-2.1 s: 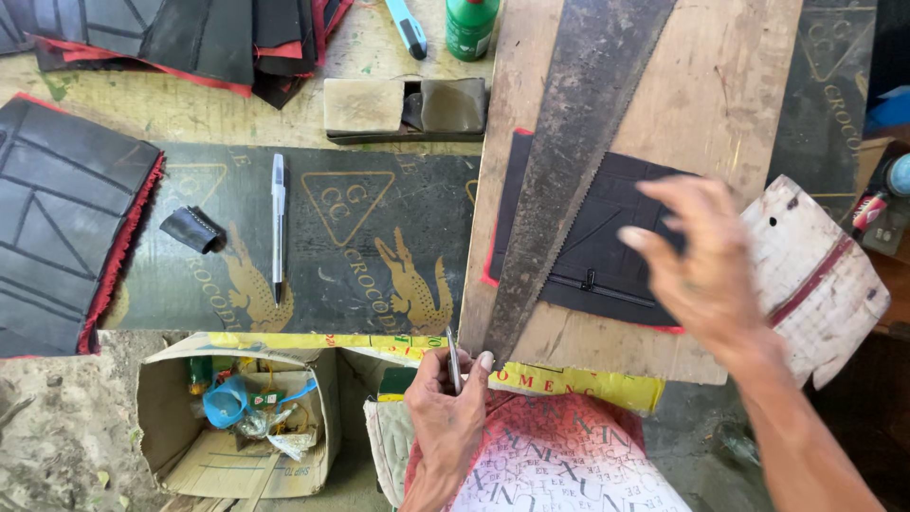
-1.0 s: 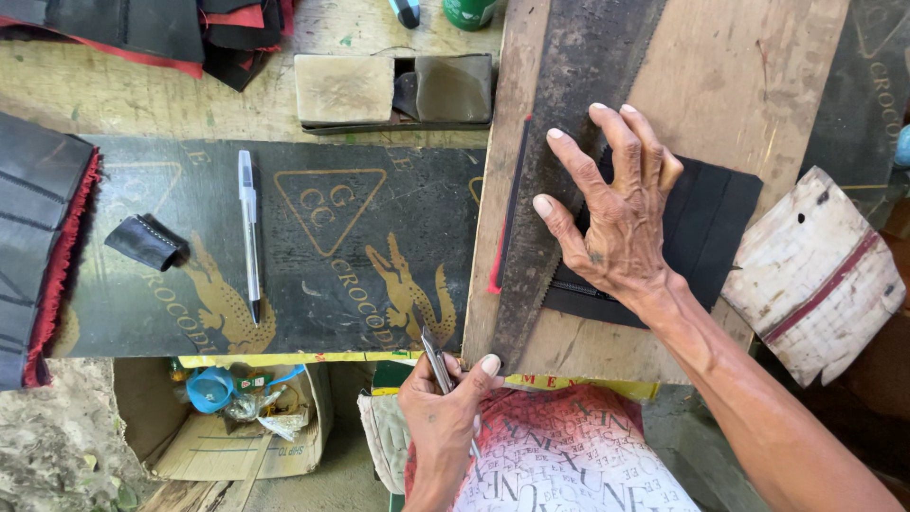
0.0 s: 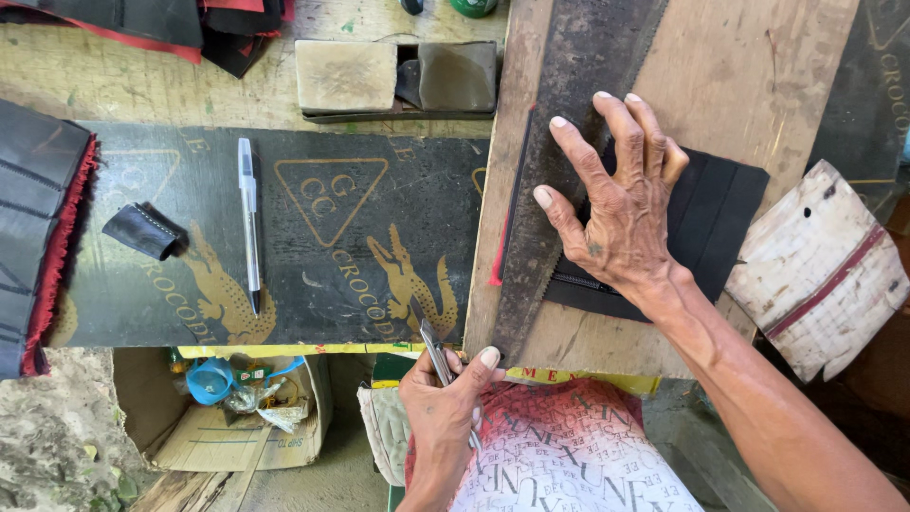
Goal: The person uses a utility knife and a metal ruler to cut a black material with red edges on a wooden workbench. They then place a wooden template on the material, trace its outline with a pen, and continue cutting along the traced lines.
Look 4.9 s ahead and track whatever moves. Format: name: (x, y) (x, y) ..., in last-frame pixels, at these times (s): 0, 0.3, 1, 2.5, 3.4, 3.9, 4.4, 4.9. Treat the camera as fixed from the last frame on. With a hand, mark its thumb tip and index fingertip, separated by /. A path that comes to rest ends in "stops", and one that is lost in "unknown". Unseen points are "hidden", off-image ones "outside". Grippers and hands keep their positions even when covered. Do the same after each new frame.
silver utility knife: (442, 367) (442, 367) (441, 366) (461, 262) (475, 369) (496, 357) stops
left hand: (488, 353)/(464, 368) (486, 356)/(462, 370) (482, 353)/(459, 367) (462, 270)/(469, 234) (507, 365)/(476, 340) (512, 354)/(486, 320) stops
right hand: (536, 191)/(557, 126) (536, 192)/(556, 127) (529, 237)/(553, 131) (525, 269)/(559, 125) (517, 270)/(554, 129) stops

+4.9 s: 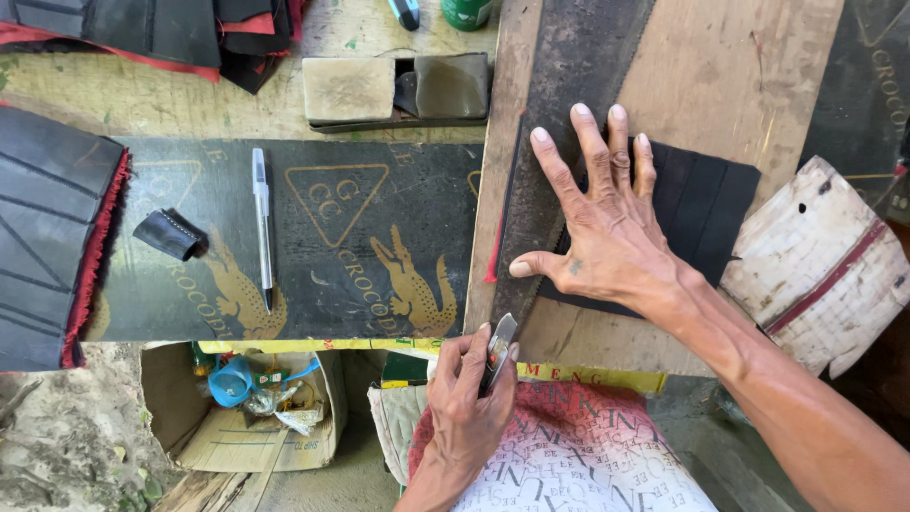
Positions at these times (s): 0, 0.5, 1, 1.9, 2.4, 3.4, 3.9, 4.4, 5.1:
silver utility knife: (496, 358) (466, 263) (494, 316) (495, 338) (497, 337) (522, 163) (521, 143) stops
left hand: (508, 356)/(485, 322) (479, 266)/(471, 232) (521, 323)/(488, 292) (514, 344)/(486, 310) (514, 344)/(489, 309) (524, 161)/(528, 139) (526, 151)/(529, 142) (524, 156)/(526, 153) (523, 166)/(525, 164)
right hand: (511, 273)/(538, 136) (516, 268)/(546, 135) (515, 268)/(545, 136) (510, 271)/(542, 137) (514, 272)/(545, 136) (531, 270)/(541, 134) (518, 273)/(541, 136) (515, 274)/(539, 137) (529, 278)/(540, 134)

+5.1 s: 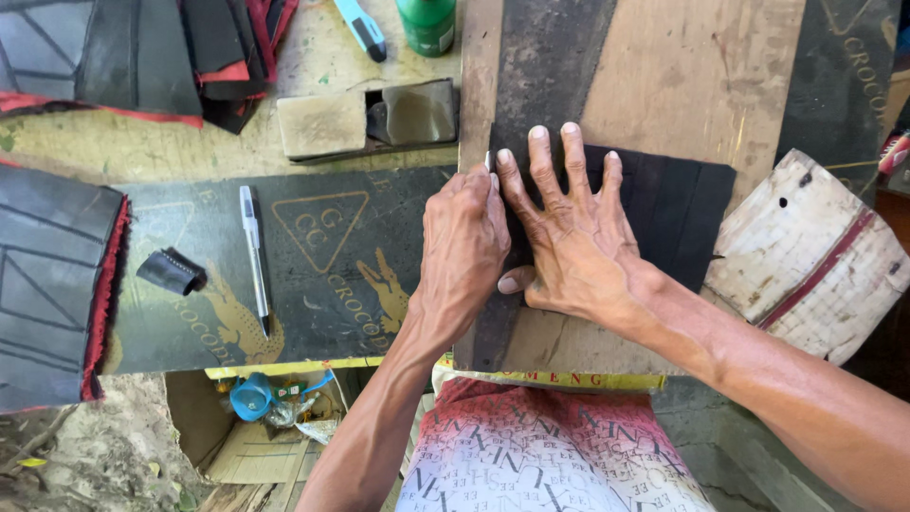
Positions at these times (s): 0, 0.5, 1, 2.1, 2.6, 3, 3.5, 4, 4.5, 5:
silver utility knife: (488, 171) (485, 249) (477, 345) (488, 175) (491, 176) (483, 258) (475, 336) (471, 285) (491, 178) (492, 180)
left hand: (490, 189)/(493, 186) (490, 266)/(497, 259) (482, 366)/(482, 342) (491, 179)/(494, 177) (492, 187)/(494, 196) (485, 266)/(484, 276) (475, 356)/(482, 346) (473, 294)/(480, 269) (493, 179)/(500, 168) (493, 187)/(493, 202)

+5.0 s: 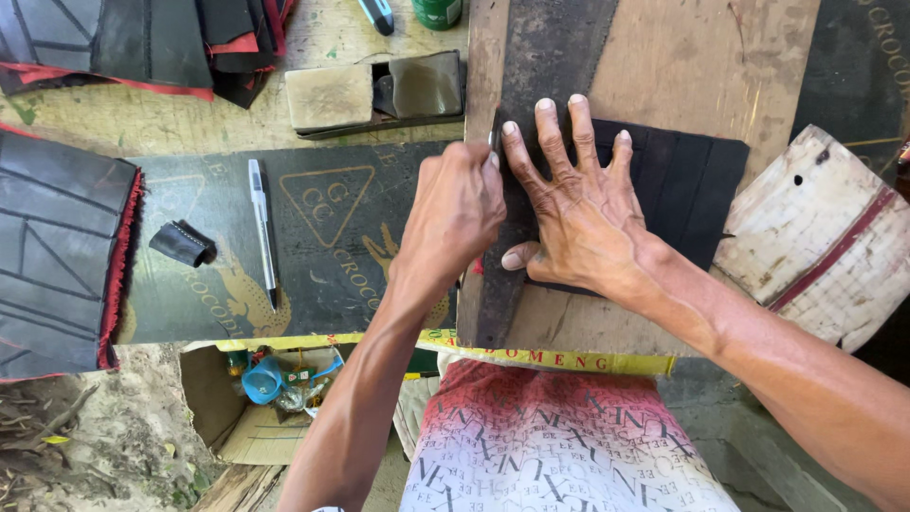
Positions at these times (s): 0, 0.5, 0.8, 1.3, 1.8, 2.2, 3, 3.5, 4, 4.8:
rusty tapered saw blade: (547, 85) (547, 85) (547, 85) (547, 85) (539, 67) (498, 66) (562, 30) stops
silver utility knife: (492, 148) (481, 283) (481, 301) (482, 303) (459, 314) (400, 319) (422, 305) stops
black zippered panel with red edges: (610, 208) (610, 208) (610, 208) (610, 208) (619, 206) (598, 241) (548, 108) (149, 288) (201, 260) (74, 276)
left hand: (493, 159)/(494, 177) (482, 296)/(488, 285) (481, 321)/(487, 307) (482, 327)/(484, 320) (483, 333)/(450, 309) (429, 326)/(397, 305) (453, 361)/(411, 298) (75, 370)/(9, 367) (168, 324)/(143, 355) (111, 222)/(32, 218)
right hand: (512, 271)/(507, 130) (511, 262)/(506, 124) (509, 261)/(504, 123) (510, 260)/(505, 124) (564, 215)/(584, 97) (591, 191)/(604, 146) (731, 101)/(767, 9) (586, 198)/(586, 120) (623, 192)/(643, 138) (597, 214)/(603, 176)

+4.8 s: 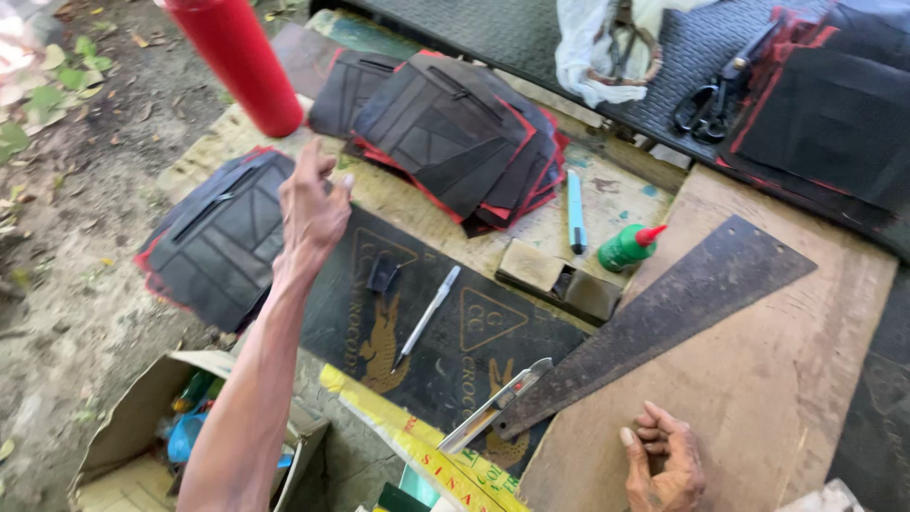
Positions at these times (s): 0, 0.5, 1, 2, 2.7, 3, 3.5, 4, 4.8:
black patchwork zippered panel with red backing: (438, 125) (452, 90) (516, 208) (643, 441) (631, 441) stops
worn pale template with red stripe: (825, 501) (825, 501) (825, 501) outside outside (846, 443) (684, 456) (693, 460) (699, 462)
left hand: (339, 181)/(305, 142) (409, 86)/(369, 29) unknown
right hand: (628, 431)/(649, 407) (618, 435)/(641, 414) (613, 441)/(626, 406) outside outside (870, 489)/(875, 468) (728, 497)/(735, 484) (706, 498)/(727, 487) (714, 502)/(721, 487)

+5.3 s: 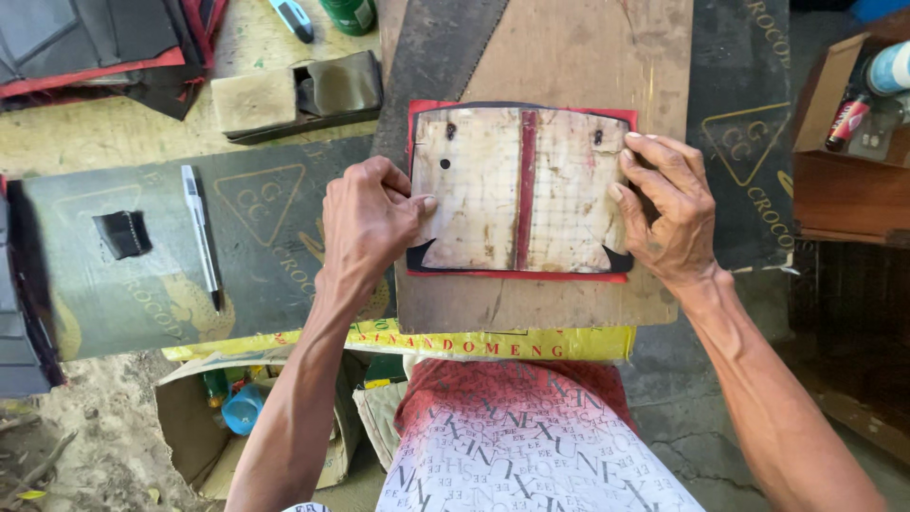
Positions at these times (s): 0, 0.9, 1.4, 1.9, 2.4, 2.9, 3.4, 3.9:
right hand: (619, 184)/(623, 159) (624, 190)/(630, 160) (631, 193)/(633, 164) (598, 221)/(622, 165) (604, 227)/(583, 159) (514, 222)/(537, 126) (516, 226)/(529, 124) (505, 244)/(504, 129)

